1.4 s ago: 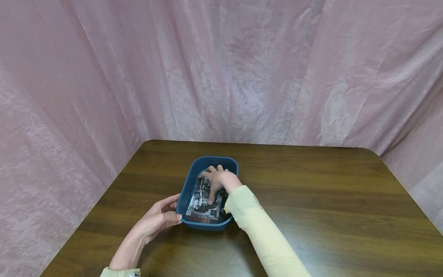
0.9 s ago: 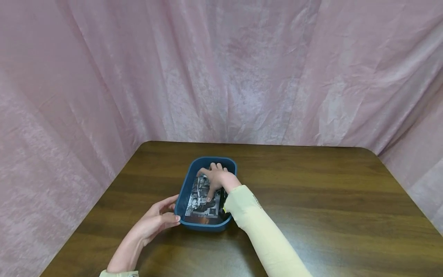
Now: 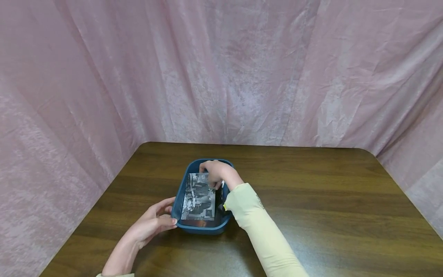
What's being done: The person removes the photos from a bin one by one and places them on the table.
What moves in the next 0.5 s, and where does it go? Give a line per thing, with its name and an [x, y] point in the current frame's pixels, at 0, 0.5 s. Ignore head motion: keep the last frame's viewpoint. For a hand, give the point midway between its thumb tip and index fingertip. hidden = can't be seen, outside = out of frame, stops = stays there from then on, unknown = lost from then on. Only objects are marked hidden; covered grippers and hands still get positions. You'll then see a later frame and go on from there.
gray black-and-white scene photo: [199, 196] [204, 173]
right hand: [204, 177] [209, 157]

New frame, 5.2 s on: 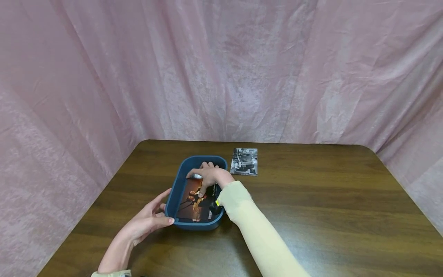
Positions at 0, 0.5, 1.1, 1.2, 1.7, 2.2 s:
orange sunset couple photo: [197, 199] [198, 196] [198, 196] [198, 195] [198, 188] [211, 156]
right hand: [191, 185] [193, 182] [199, 182] [199, 181] [202, 169] [219, 142]

